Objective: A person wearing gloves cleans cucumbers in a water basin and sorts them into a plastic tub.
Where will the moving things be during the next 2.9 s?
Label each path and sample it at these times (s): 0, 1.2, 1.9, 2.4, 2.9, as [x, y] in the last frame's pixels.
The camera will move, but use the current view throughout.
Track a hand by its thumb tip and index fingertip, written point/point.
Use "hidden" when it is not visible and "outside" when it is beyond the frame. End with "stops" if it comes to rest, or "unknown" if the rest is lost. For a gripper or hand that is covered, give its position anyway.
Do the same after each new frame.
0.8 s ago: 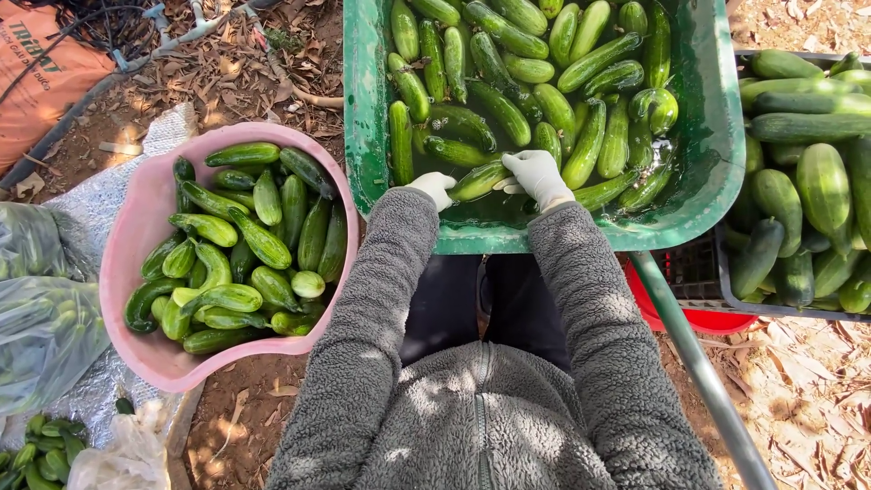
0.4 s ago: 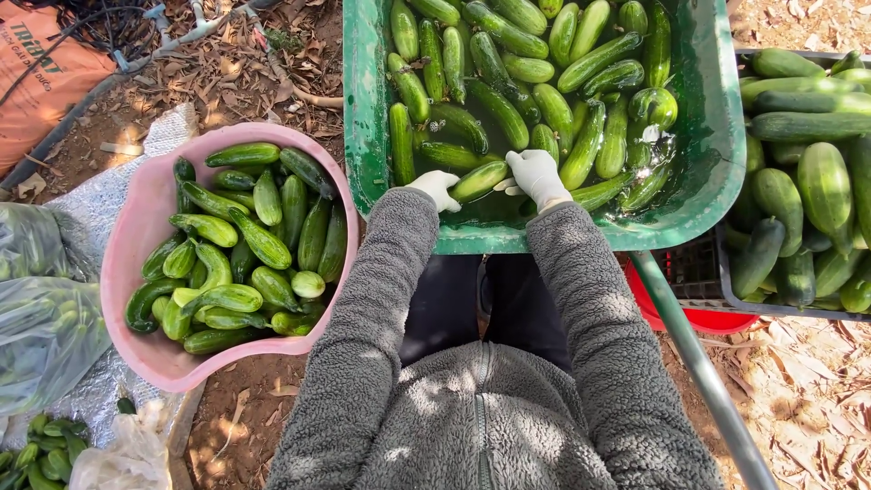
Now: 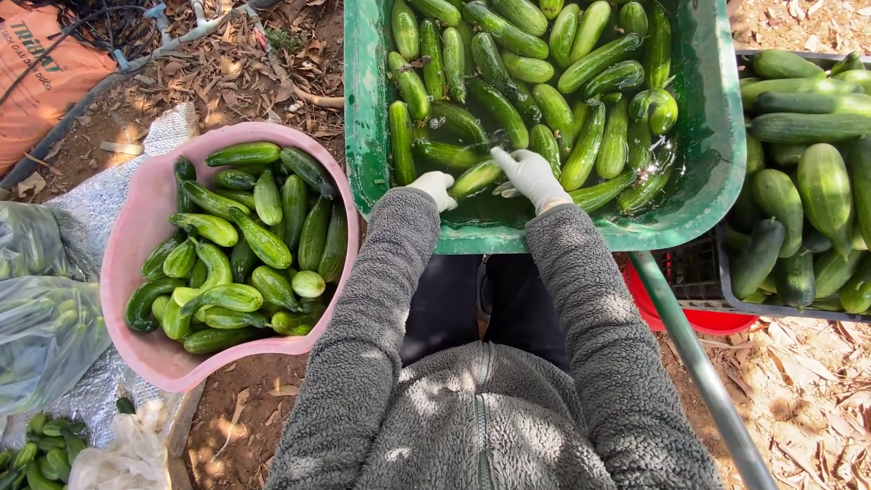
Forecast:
short green cucumber: [476, 178] [482, 182] [489, 201] [487, 178] [383, 131]
left hand: [455, 208]/[453, 190] [466, 192]/[462, 173] [473, 220]/[470, 193] [469, 189]/[468, 174] [372, 174]/[360, 142]
right hand: [491, 148]/[503, 162] [490, 160]/[511, 179] [486, 173]/[513, 183] [493, 145]/[505, 157] [501, 142]/[496, 161]

